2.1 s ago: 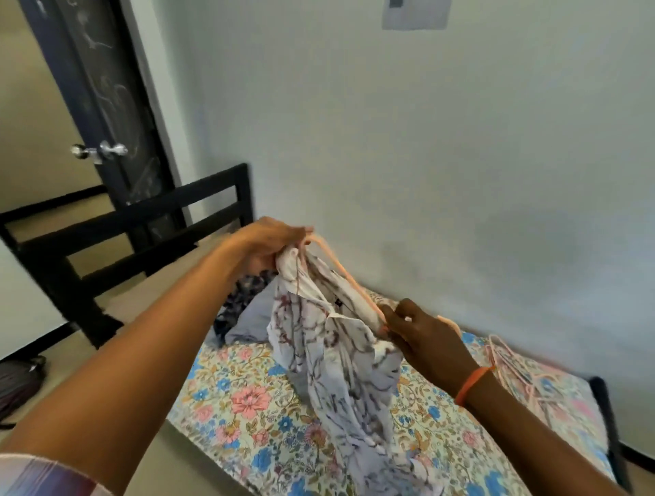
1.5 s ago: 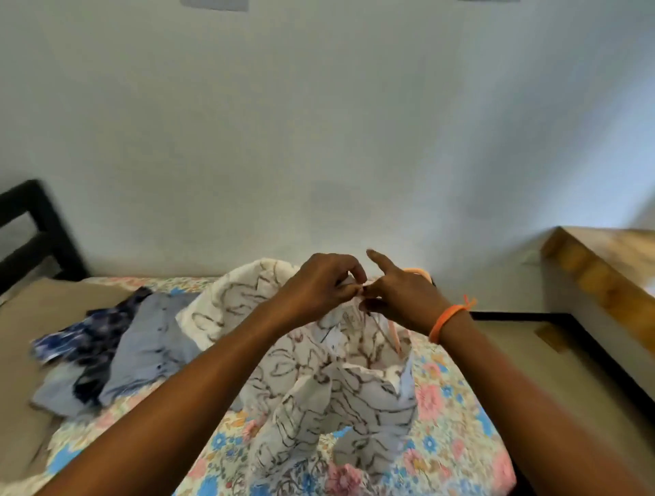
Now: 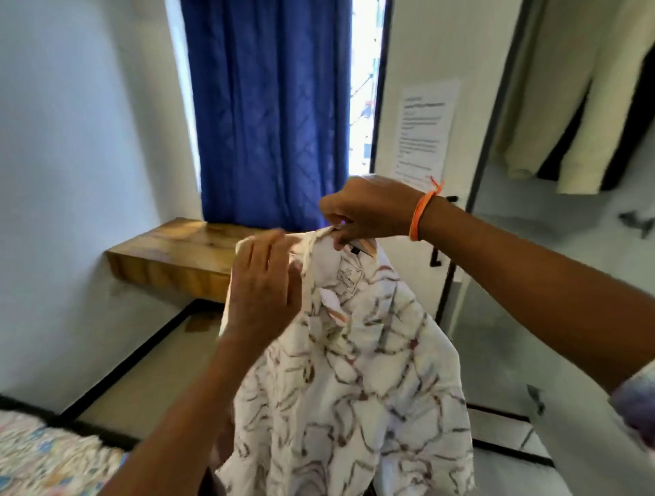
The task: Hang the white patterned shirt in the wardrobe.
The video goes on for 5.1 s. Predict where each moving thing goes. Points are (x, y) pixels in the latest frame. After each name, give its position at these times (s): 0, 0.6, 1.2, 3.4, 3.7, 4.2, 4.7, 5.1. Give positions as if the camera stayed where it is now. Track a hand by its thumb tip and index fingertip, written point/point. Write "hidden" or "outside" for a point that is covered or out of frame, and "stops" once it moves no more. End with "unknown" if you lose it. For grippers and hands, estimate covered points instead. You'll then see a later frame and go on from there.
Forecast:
white patterned shirt: (353, 373) (472, 300) (584, 251) (560, 67) (575, 71) hidden hidden hidden
peach plastic hanger: (336, 256) (500, 159) (652, 114) outside outside hidden hidden hidden
left hand: (294, 260)/(290, 244) (436, 191)/(447, 187) (570, 142)/(570, 135) (540, 31)/(539, 22) (494, 63)/(492, 49) (430, 167)/(420, 156) (433, 215)/(429, 211) (401, 300)/(399, 287)
right hand: (333, 246)/(340, 221) (588, 149)/(586, 151) outside outside (513, 78)/(517, 64) (420, 202)/(410, 192) (402, 245)/(399, 237) (414, 307)/(414, 299)

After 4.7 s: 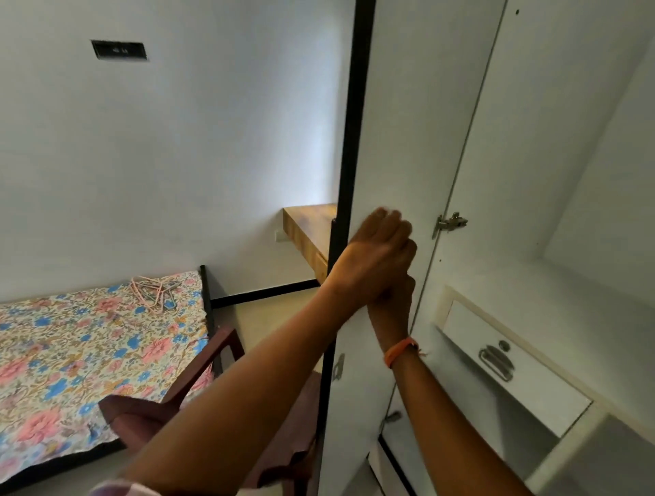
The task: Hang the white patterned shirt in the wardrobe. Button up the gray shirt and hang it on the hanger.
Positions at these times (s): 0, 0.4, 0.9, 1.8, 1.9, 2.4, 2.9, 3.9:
left hand: (388, 260)/(391, 253) (230, 322)/(245, 308) (2, 337)/(11, 322) outside outside outside outside outside
right hand: (369, 288)/(380, 279) (247, 343)/(264, 338) (59, 330)/(65, 324) outside outside outside outside outside

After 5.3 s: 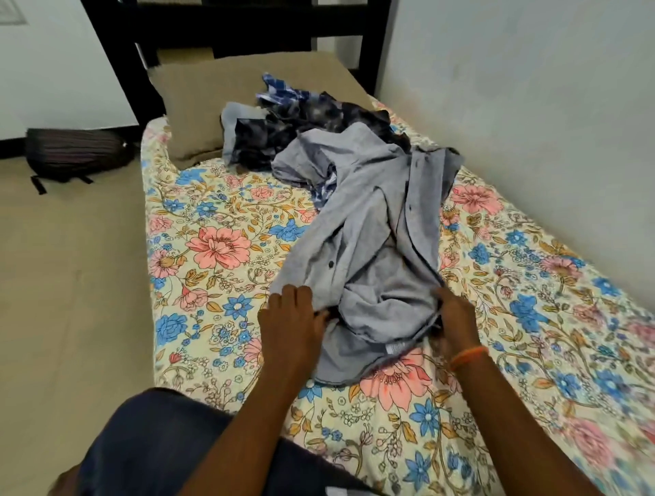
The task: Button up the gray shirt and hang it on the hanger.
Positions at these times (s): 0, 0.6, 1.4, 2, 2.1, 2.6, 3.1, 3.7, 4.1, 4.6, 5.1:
gray button-up shirt: (368, 245) (371, 242) (368, 254) (370, 262) (370, 260) (367, 255) (364, 250) (368, 262) stops
left hand: (321, 320)/(304, 306) (351, 334)/(354, 315) (338, 351)/(342, 361) (330, 342)/(332, 346) (325, 337)/(326, 342) (318, 370)/(325, 372) (342, 344)/(344, 351) (360, 365)/(363, 370) (368, 372)/(372, 374) (359, 356)/(364, 367) (360, 367)/(369, 366)
right hand: (426, 290)/(424, 297) (361, 301)/(357, 313) (372, 367)/(372, 357) (399, 313)/(385, 301) (416, 274)/(411, 276) (344, 375)/(361, 359) (376, 341)/(368, 333) (368, 372)/(367, 362) (368, 369)/(370, 360) (383, 360)/(378, 358) (375, 367)/(370, 370)

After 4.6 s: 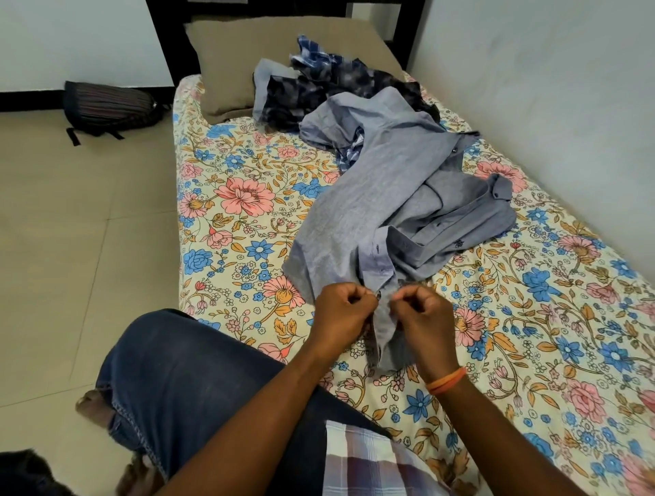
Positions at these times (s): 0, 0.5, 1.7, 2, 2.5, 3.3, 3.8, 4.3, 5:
left hand: (373, 295)/(377, 305) (373, 306)/(382, 307) (355, 293)/(363, 304) (352, 293)/(359, 298) (354, 291)/(359, 299) (350, 296)/(352, 308) (366, 279)/(365, 276) (347, 260)/(345, 267) (352, 255)/(357, 267)
right hand: (395, 303)/(391, 299) (386, 310)/(381, 313) (367, 296)/(366, 299) (362, 299)/(359, 301) (361, 302)/(362, 298) (380, 305)/(376, 306) (412, 268)/(402, 272) (401, 272)/(396, 267) (391, 270)/(384, 272)

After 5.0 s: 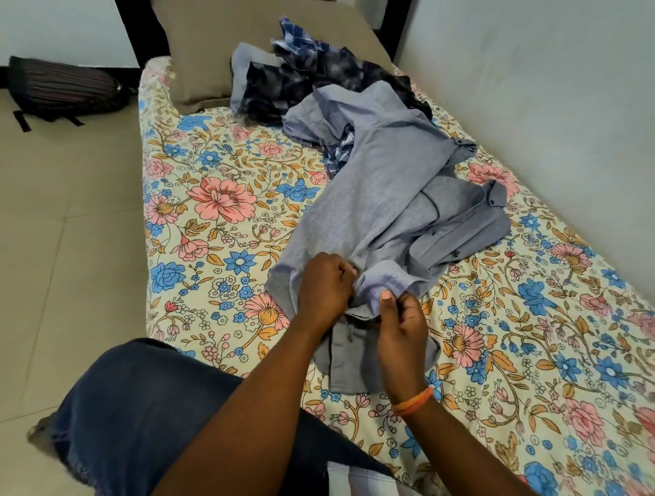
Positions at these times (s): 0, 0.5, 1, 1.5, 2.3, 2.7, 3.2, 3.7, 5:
left hand: (343, 269)/(350, 282) (357, 275)/(361, 281) (353, 278)/(362, 283) (370, 282)/(371, 282) (352, 281)/(346, 288) (364, 286)/(347, 286) (346, 240)/(349, 247) (346, 242)/(350, 231) (373, 268)/(377, 279)
right hand: (389, 289)/(381, 290) (371, 278)/(384, 304) (374, 290)/(364, 296) (370, 289)/(367, 293) (411, 269)/(403, 278) (421, 263)/(426, 263) (389, 268)/(394, 263) (386, 263)/(391, 265) (388, 273)/(385, 283)

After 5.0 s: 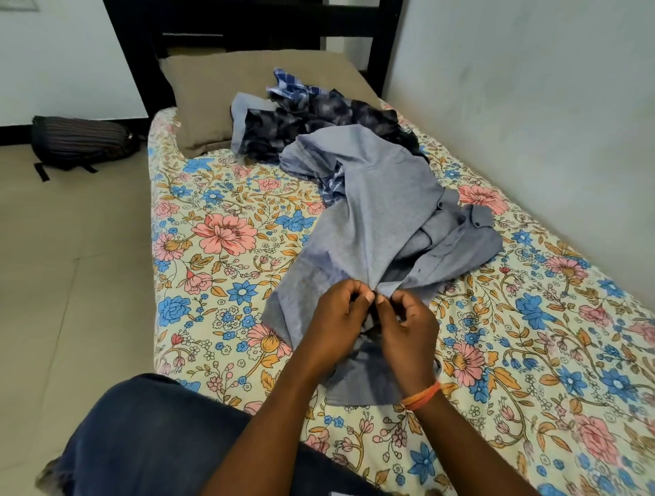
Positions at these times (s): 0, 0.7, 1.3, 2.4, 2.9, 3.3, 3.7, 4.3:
left hand: (366, 291)/(371, 301) (363, 292)/(367, 301) (366, 291)/(370, 301) (359, 263)/(362, 271) (368, 257)/(376, 252) (367, 273)/(373, 270) (389, 268)/(394, 274) (386, 296)/(393, 302)
right hand: (382, 295)/(379, 304) (374, 307)/(372, 301) (371, 305)/(373, 305) (397, 289)/(415, 309) (417, 288)/(418, 301) (412, 282)/(416, 280) (411, 279)/(410, 291) (396, 306)/(393, 299)

